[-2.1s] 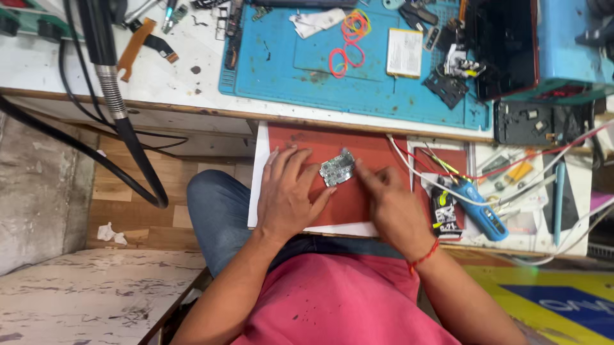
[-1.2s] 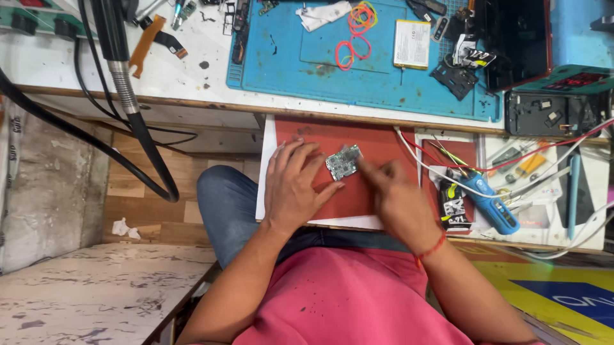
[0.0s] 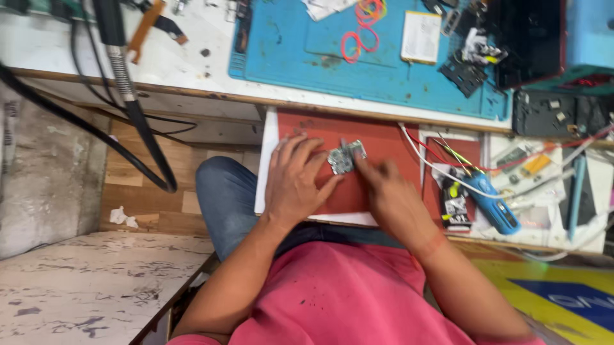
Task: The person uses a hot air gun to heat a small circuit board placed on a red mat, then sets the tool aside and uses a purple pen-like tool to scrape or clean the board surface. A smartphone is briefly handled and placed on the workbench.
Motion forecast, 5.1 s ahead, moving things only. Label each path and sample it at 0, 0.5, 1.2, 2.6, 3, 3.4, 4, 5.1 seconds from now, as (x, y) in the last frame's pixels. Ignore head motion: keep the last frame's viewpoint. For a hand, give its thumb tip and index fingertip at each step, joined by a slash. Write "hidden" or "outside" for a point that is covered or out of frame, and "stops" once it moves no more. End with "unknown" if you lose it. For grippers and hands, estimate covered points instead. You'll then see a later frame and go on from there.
purple pen-like brush: (350, 152) (361, 170) (351, 174) (360, 170) (363, 161) (352, 174) (365, 161) (364, 154)
right hand: (376, 186)/(358, 156) (378, 190)/(353, 152) (379, 195)/(351, 168) (374, 195)/(354, 165) (381, 194)/(368, 163) (379, 195)/(354, 165) (381, 187)/(361, 162) (404, 166)/(367, 148)

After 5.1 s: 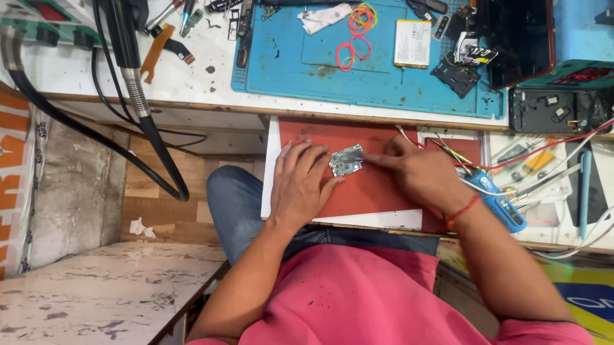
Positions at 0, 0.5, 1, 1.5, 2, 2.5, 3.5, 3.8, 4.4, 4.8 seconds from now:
black hot air gun handpiece: (122, 31) (122, 31) (122, 31) (122, 31) (122, 31) (122, 31) outside (320, 154) (285, 203) (303, 185)
purple pen-like brush: (361, 158) (368, 153) (361, 172) (363, 163) (362, 156) (358, 158) (413, 168) stops
left hand: (342, 179)/(329, 154) (343, 179)/(330, 155) (344, 179)/(330, 156) (342, 181)/(330, 157) (341, 181)/(328, 158) (340, 184)/(327, 159) (117, 23)/(100, 25) (286, 176)/(277, 152) (295, 192)/(306, 177) (315, 172)/(317, 157)
right hand: (405, 169)/(368, 152) (411, 158)/(370, 151) (395, 189)/(362, 163) (383, 188)/(361, 157) (380, 186)/(362, 155) (381, 188)/(361, 158) (377, 198)/(384, 167) (366, 181)/(379, 150) (323, 217)/(347, 169) (388, 160)/(387, 137)

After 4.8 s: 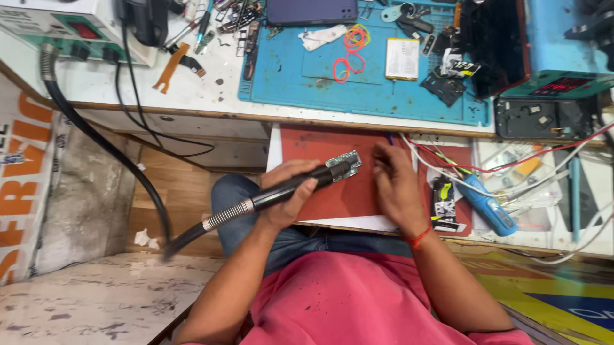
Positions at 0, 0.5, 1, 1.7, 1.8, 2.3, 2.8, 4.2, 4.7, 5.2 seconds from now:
black hot air gun handpiece: (296, 186) (287, 185) (292, 192) (283, 182) (289, 190) (285, 181) (285, 191) (283, 194) (290, 193) (281, 191)
left hand: (307, 174)/(309, 160) (309, 178)/(308, 163) (310, 178)/(308, 164) (305, 177)/(304, 165) (307, 177)/(306, 164) (305, 175)/(305, 164) (303, 178)/(302, 166) (304, 181)/(299, 168) (315, 185)/(310, 169) (302, 178)/(301, 165)
right hand: (380, 166)/(378, 144) (366, 177)/(361, 147) (366, 177)/(361, 146) (366, 178)/(360, 148) (366, 177)/(360, 146) (362, 169)/(356, 142) (358, 168)/(345, 147) (353, 171)/(346, 150) (353, 170)/(345, 148) (356, 167)/(349, 147)

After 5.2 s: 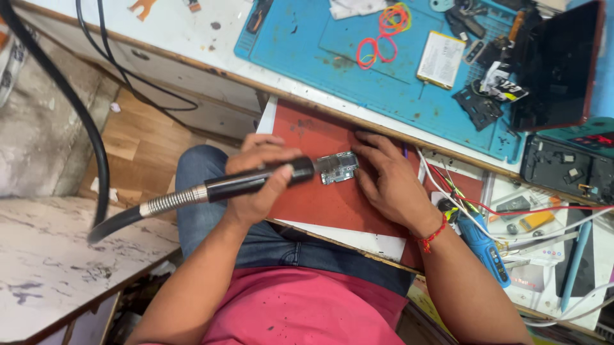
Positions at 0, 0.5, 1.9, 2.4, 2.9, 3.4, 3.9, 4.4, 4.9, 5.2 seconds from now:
black hot air gun handpiece: (262, 179) (274, 204) (266, 195) (257, 197) (255, 198) (259, 193) (267, 204) (259, 197) (263, 194) (271, 196)
left hand: (291, 169)/(294, 154) (300, 197)/(299, 174) (292, 183)/(289, 166) (287, 189)/(286, 171) (288, 191)/(288, 172) (288, 183)/(285, 163) (298, 194)/(292, 171) (294, 191)/(291, 172) (297, 187)/(291, 168) (301, 188)/(296, 167)

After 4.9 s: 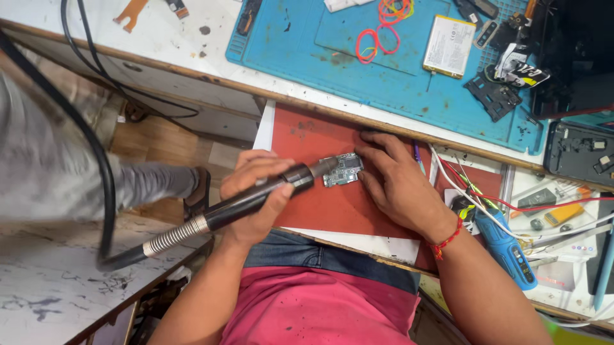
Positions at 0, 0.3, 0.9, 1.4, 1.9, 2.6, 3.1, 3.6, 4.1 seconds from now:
black hot air gun handpiece: (261, 197) (270, 200) (265, 209) (263, 207) (266, 209) (267, 209) (264, 207) (260, 199) (259, 198)
left hand: (296, 189)/(289, 170) (300, 189)/(294, 168) (295, 195)/(288, 174) (298, 199)/(293, 181) (296, 201)/(294, 182) (297, 199)/(294, 179) (294, 194)/(288, 175) (293, 190)/(288, 170) (294, 189)/(287, 170)

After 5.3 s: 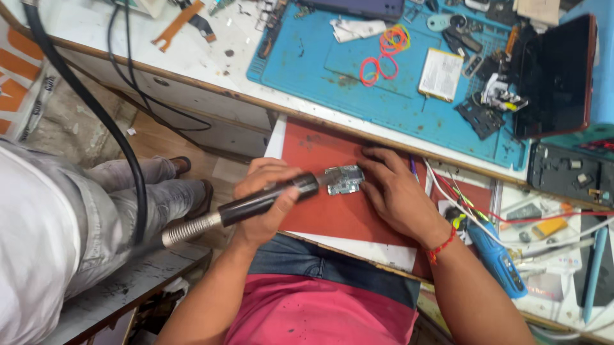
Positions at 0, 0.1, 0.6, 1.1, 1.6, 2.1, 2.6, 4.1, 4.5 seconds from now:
black hot air gun handpiece: (271, 199) (278, 211) (275, 203) (273, 198) (278, 206) (275, 210) (270, 202) (267, 207) (264, 198)
left hand: (300, 193)/(296, 175) (304, 200)/(301, 181) (302, 196)/(299, 180) (301, 193)/(297, 178) (303, 197)/(300, 180) (302, 201)/(298, 182) (296, 196)/(294, 180) (296, 204)/(291, 186) (290, 183)/(282, 170)

